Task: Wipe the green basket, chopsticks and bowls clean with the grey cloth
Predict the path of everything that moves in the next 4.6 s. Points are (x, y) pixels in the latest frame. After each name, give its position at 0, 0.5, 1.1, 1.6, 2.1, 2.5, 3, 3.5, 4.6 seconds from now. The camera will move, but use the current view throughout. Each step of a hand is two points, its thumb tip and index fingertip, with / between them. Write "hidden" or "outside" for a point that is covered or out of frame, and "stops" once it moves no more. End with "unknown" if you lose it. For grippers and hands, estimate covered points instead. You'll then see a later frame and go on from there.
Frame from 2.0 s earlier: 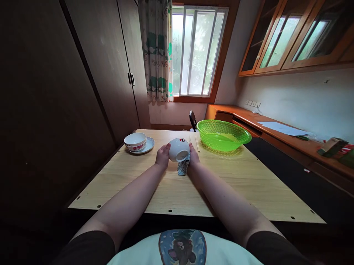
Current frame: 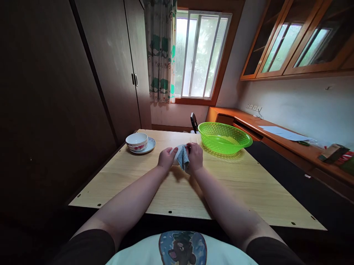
grey cloth: (184, 158) (175, 162) (190, 156) (181, 159) (185, 158) (188, 158) (193, 155) hidden (186, 161)
left hand: (177, 147)/(174, 155) (176, 147)/(174, 155) (176, 148)/(173, 156) (176, 148)/(172, 156) (168, 144)/(170, 150) (178, 147)/(173, 156) (169, 143)/(172, 148) (166, 144)/(177, 141) (184, 149)/(184, 154)
right hand: (186, 146)/(185, 146) (176, 155)/(176, 148) (188, 145)/(187, 145) (183, 149)/(183, 149) unknown

